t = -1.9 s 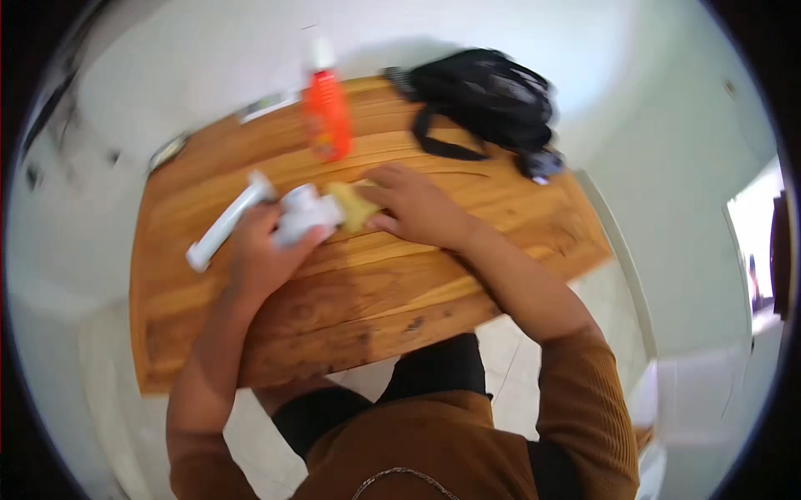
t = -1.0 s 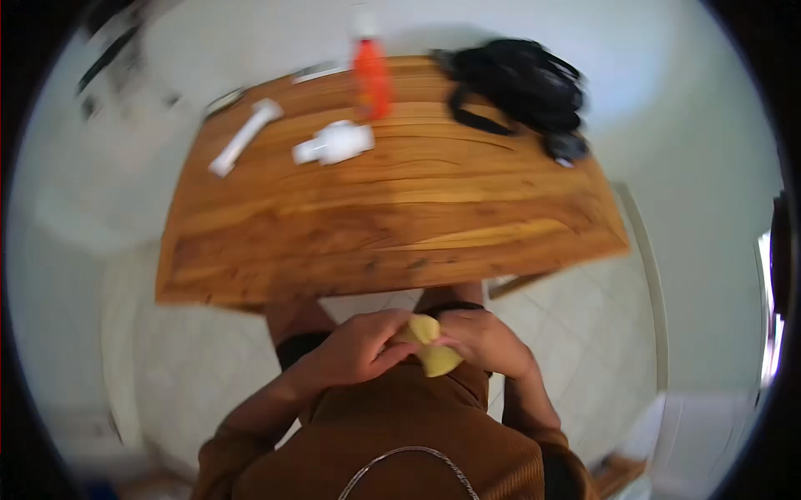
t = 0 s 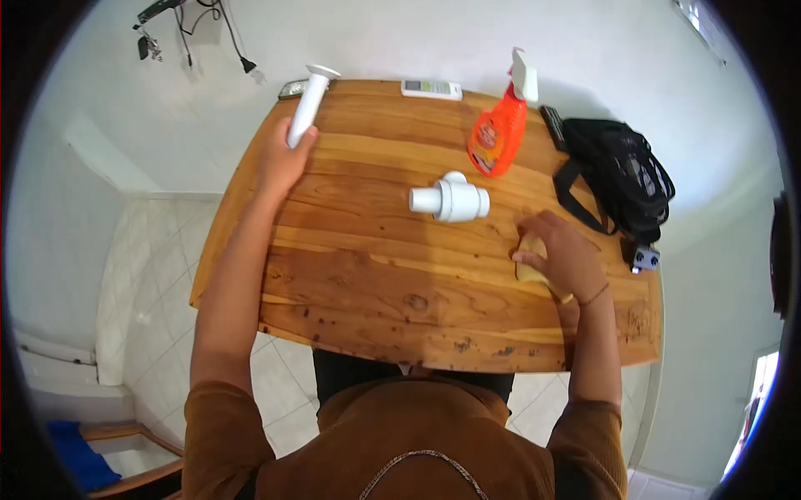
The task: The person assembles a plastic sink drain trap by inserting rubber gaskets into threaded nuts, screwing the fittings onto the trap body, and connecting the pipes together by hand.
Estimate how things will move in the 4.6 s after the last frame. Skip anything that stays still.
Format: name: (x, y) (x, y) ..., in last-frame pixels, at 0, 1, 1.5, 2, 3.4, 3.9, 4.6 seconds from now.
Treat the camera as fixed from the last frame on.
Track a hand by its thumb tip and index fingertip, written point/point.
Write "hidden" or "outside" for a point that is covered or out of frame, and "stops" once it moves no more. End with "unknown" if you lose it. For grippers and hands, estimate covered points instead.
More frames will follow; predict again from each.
yellow sponge cloth: (536, 262) (545, 281) stops
white flanged pipe: (307, 110) (496, 214) (527, 222) (533, 223) (539, 239) (538, 236) (539, 231)
white threaded nut with black gasket: (391, 213) (499, 224) (534, 221) (533, 219) (539, 236) (538, 235) (539, 246)
left hand: (315, 131)/(305, 128) (494, 231)/(514, 200) (530, 240)/(548, 183) (523, 235)/(520, 188) (531, 256)/(520, 205) (529, 254)/(522, 206) (528, 267)/(531, 223)
right hand: (521, 258)/(532, 230) (514, 248)/(522, 211) (521, 244)/(535, 202) (524, 244)/(532, 200) (515, 253)/(536, 205) stops

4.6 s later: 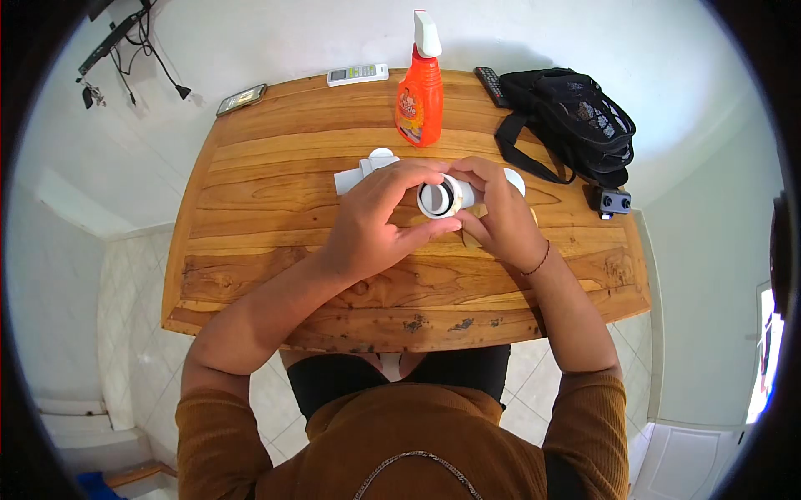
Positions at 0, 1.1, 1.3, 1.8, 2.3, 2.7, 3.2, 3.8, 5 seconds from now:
white flanged pipe: (478, 190) (475, 196) (472, 194) (479, 197) (490, 188) (490, 195) (496, 193) (487, 210) (499, 189)
white threaded nut with black gasket: (438, 196) (443, 201) (438, 198) (437, 193) (415, 159) (421, 165) (431, 183) (436, 198) (416, 175)
left hand: (453, 227)/(441, 176) (457, 235)/(444, 182) (451, 230)/(434, 177) (448, 221)/(426, 175) (411, 163)/(411, 145) (403, 155)/(427, 157) (444, 218)/(419, 178) (432, 226)/(427, 192) (432, 193)/(409, 145)
right hand: (446, 215)/(457, 165) (453, 220)/(461, 177) (445, 221)/(458, 168) (437, 219)/(449, 164) (448, 198)/(469, 152) (459, 200)/(469, 168) (461, 199)/(470, 170) (455, 225)/(451, 196) (475, 189)/(470, 160)

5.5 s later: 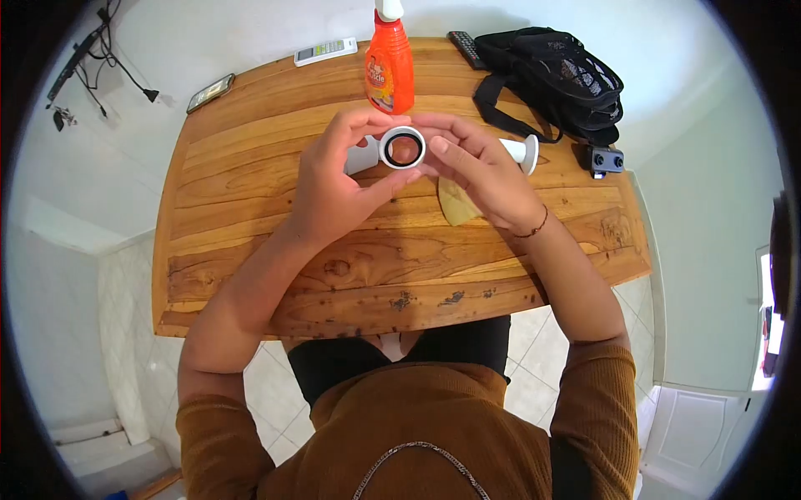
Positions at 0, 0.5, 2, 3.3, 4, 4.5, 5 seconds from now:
white plastic drain trap body: (364, 154) (360, 144) (363, 137) (374, 152) (378, 148) (379, 152) (378, 157)
white threaded nut with black gasket: (402, 147) (437, 123) (421, 139) (421, 152) (423, 139) stops
left hand: (415, 173)/(388, 121) (377, 151)/(360, 92) (354, 105)/(368, 107) (380, 137)/(370, 118) (373, 128)/(378, 115) (370, 130)/(386, 125) (361, 133)/(380, 127)
right hand: (437, 136)/(412, 118) (469, 109)/(433, 114) (442, 131)/(410, 127) (435, 139)/(412, 140) (461, 108)/(432, 144) (441, 136)/(423, 143) (446, 138)/(416, 142)

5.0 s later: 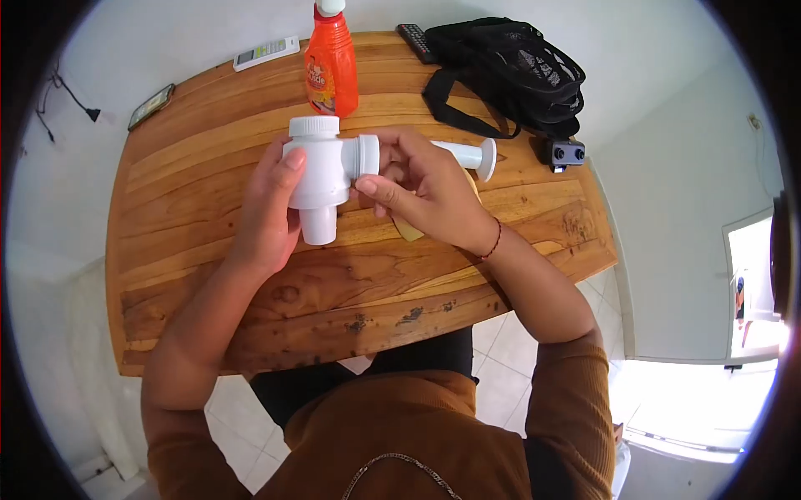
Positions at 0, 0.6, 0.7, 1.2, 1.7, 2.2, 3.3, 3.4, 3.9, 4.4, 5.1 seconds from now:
white plastic drain trap body: (317, 174) (342, 180) (333, 172) (327, 166) (357, 184) (363, 216) (345, 140) (314, 142) (340, 191) (335, 192) (350, 218)
white threaded nut with black gasket: (367, 156) (393, 171) (380, 153) (373, 147) (402, 175) (395, 187) (397, 141) (358, 122) (371, 184) (375, 189) (384, 206)
left hand: (294, 149)/(319, 138) (322, 167)/(333, 138) (312, 151)/(334, 134) (290, 136)/(338, 132) (344, 189)/(354, 141) (358, 188)/(393, 207) (385, 174)/(354, 91) (324, 175)/(344, 76) (331, 196)/(371, 154) (342, 200)/(362, 166) (366, 202)/(372, 198)
right hand: (391, 150)/(359, 152) (391, 158)/(382, 173) (377, 178)/(377, 177) (381, 169)/(382, 142) (405, 156)/(400, 155) (377, 201)/(391, 162) (448, 135)/(409, 162) (468, 157)/(428, 163) (404, 188)/(389, 158) (380, 184)/(380, 163) (381, 183)/(391, 198)

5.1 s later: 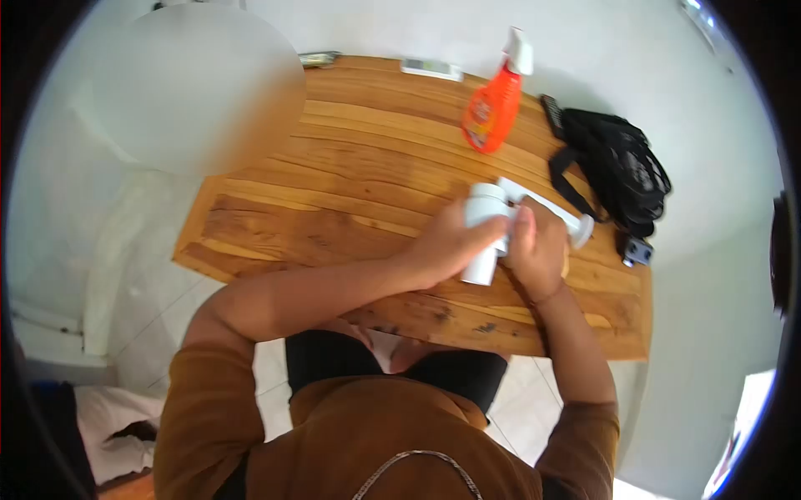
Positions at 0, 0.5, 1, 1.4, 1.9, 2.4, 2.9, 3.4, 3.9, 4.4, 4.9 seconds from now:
white plastic drain trap body: (484, 227) (481, 204) (405, 123) (402, 123) (412, 130) (406, 134) (395, 133) (429, 143) (407, 133) (471, 257) (467, 306)
white flanged pipe: (543, 207) (543, 207) (543, 203) (568, 182) (515, 148) (504, 160) (493, 161) (468, 220) (543, 233) (533, 242) (525, 276)
white threaded nut with black gasket: (511, 230) (513, 206) (425, 101) (422, 102) (440, 118) (437, 129) (427, 128) (459, 157) (429, 123) (467, 300) (464, 333)
left hand: (505, 219)/(503, 221) (501, 213)/(492, 182) (398, 107)/(420, 109) (394, 107)/(417, 107) (413, 120)/(421, 104) (421, 118)/(434, 116) (419, 114)/(426, 122) (455, 149)/(462, 137) (414, 100)/(425, 118) (474, 298)/(498, 252) (450, 328)/(491, 299)
right hand: (517, 212)/(516, 227) (526, 191)/(515, 208) (566, 228)/(573, 189) (589, 218)/(599, 187) (551, 193)/(567, 167) (541, 197)/(559, 179) (538, 195)/(551, 184) (514, 219)/(529, 209) (587, 228)/(592, 210) (551, 258)/(575, 236) (537, 312)/(554, 283)

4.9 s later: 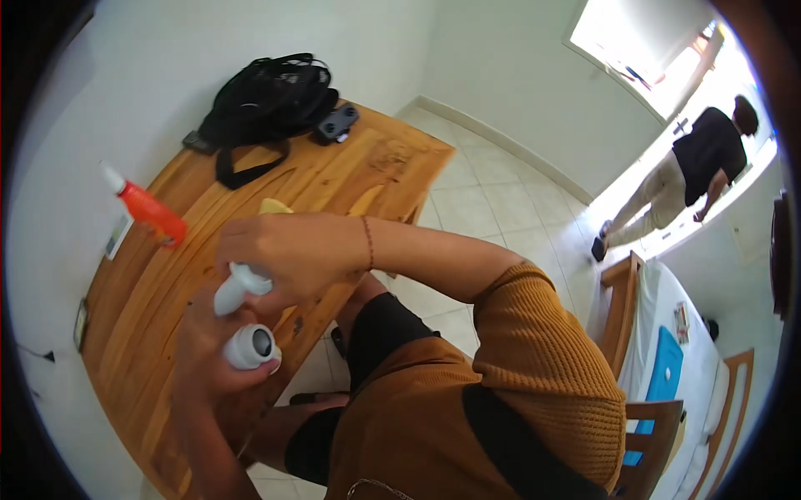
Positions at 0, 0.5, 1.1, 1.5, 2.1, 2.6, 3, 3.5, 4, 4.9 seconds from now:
white plastic drain trap body: (249, 347) (287, 330) (213, 347) (221, 342) (225, 347) (226, 346) (223, 344) (221, 353) (233, 348) (226, 356)
white flanged pipe: (238, 289) (251, 248) (174, 268) (136, 334) (145, 360) (150, 368) (137, 351) (151, 363) (155, 353) (163, 353)
white threaded nut with black gasket: (274, 360) (328, 336) (199, 343) (209, 342) (219, 352) (216, 348) (212, 339) (214, 347) (222, 342) (215, 349)
left hand: (266, 368)/(251, 324) (325, 347)/(283, 296) (227, 348)/(199, 326) (230, 349)/(214, 317) (230, 354)/(216, 338) (227, 350)/(214, 326) (222, 344)/(208, 318) (235, 365)/(209, 332) (246, 360)/(216, 330) (242, 368)/(213, 340)
right hand: (257, 302)/(237, 274) (254, 266)/(230, 238) (144, 229)/(158, 239) (95, 296)/(126, 305) (113, 335)/(133, 337) (123, 349)/(136, 351) (106, 332)/(121, 337) (119, 337)/(129, 341) (127, 331)/(138, 335) (139, 343)/(143, 342)

